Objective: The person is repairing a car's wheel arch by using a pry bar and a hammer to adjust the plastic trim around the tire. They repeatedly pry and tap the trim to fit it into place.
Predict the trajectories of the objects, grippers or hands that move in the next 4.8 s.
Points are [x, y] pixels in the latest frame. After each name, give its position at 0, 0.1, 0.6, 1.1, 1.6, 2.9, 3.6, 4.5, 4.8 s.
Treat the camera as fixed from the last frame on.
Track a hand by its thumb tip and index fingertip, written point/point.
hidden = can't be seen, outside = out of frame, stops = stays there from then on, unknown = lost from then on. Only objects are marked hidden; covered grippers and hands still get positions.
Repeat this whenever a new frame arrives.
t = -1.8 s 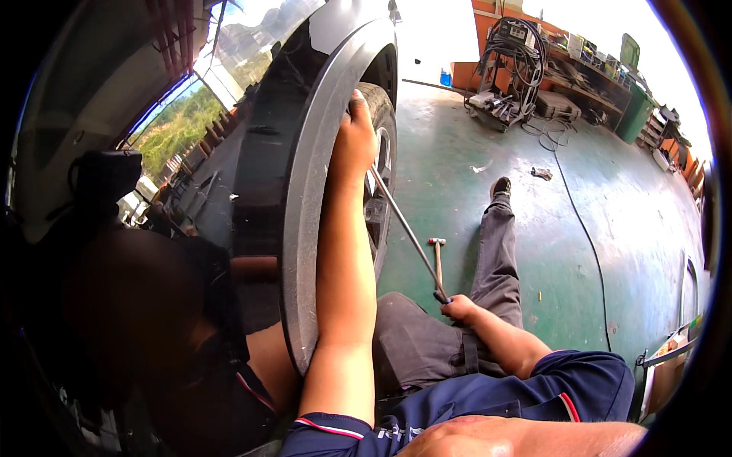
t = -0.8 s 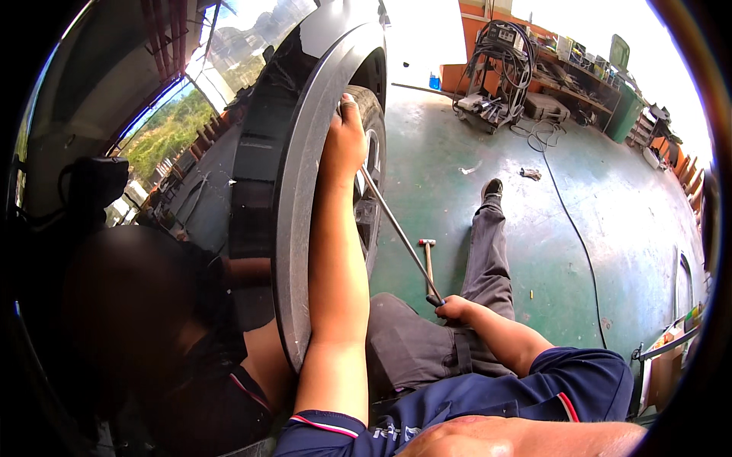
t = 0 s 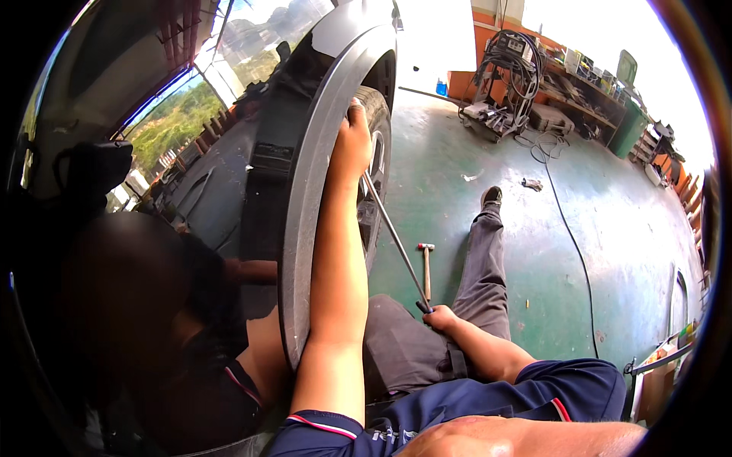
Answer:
long steel pry bar with black T-handle: [390, 225] [391, 222] [389, 215] [386, 218] [384, 220] [388, 206] [390, 208] [391, 211] [395, 213]
left hand: [358, 99]/[348, 96] [362, 97]/[349, 86] [356, 89]/[347, 82] [354, 92]/[345, 86] [350, 95]/[340, 90] [355, 82]/[346, 73] [357, 80]/[348, 72] [361, 86]/[353, 79] [361, 91]/[352, 89]

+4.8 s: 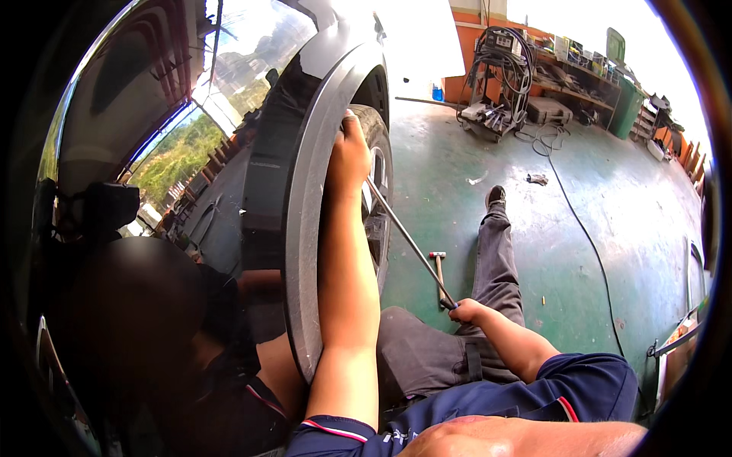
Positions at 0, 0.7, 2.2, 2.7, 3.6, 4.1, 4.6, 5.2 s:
long steel pry bar with black T-handle: [400, 225] [400, 226] [400, 229] [411, 214] [427, 199] [424, 207] [408, 199] [394, 206]
left hand: [351, 113]/[344, 111] [351, 112]/[343, 112] [347, 123]/[337, 119] [353, 113]/[355, 138] [359, 102]/[367, 115] [350, 89]/[357, 106] [345, 93]/[357, 139] [345, 94]/[360, 121]
right hand: [449, 316]/[452, 318] [449, 319]/[452, 322] [454, 312]/[458, 312] [488, 295]/[492, 296] [500, 282]/[508, 279] [494, 289]/[500, 290] [479, 198]/[484, 189] [424, 26]/[428, 35]

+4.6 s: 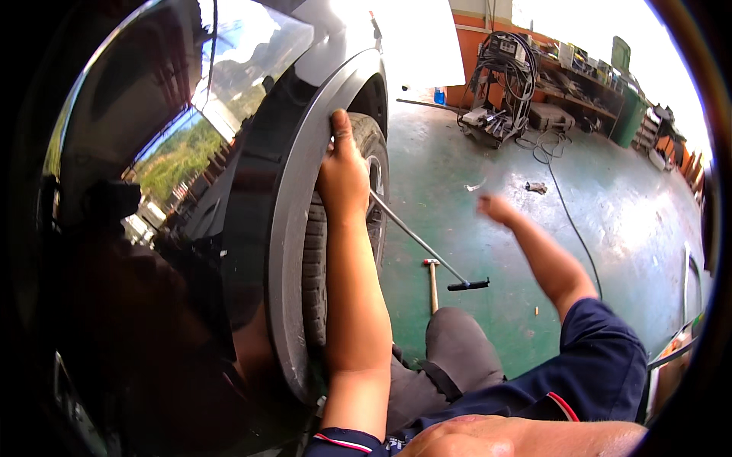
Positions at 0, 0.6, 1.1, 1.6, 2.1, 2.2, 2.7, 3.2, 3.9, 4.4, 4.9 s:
long steel pry bar with black T-handle: [397, 221] [383, 227] [392, 231] [391, 229] [356, 245] [359, 247] [371, 237] [399, 224] [368, 244] [382, 240] [390, 244]
bright white light panel: [421, 43] [416, 58] [429, 49] [418, 64] [408, 15] stops
left hand: [337, 111]/[348, 158] [337, 113]/[352, 139] [334, 114]/[339, 164] [329, 114]/[336, 165] [322, 116]/[332, 166] [322, 116]/[336, 158] [326, 118]/[335, 143] [324, 123]/[322, 147] [332, 141]/[326, 143] [341, 137]/[334, 140] [335, 149]/[348, 160]
right hand: [475, 209]/[480, 200] [424, 35]/[428, 43] [447, 13]/[434, 2] [475, 52]/[481, 47] [421, 310]/[428, 311] [427, 311]/[428, 310] [444, 285]/[443, 280] [482, 259]/[485, 254] [446, 302]/[448, 307] [455, 294]/[455, 307] [458, 303]/[457, 315]

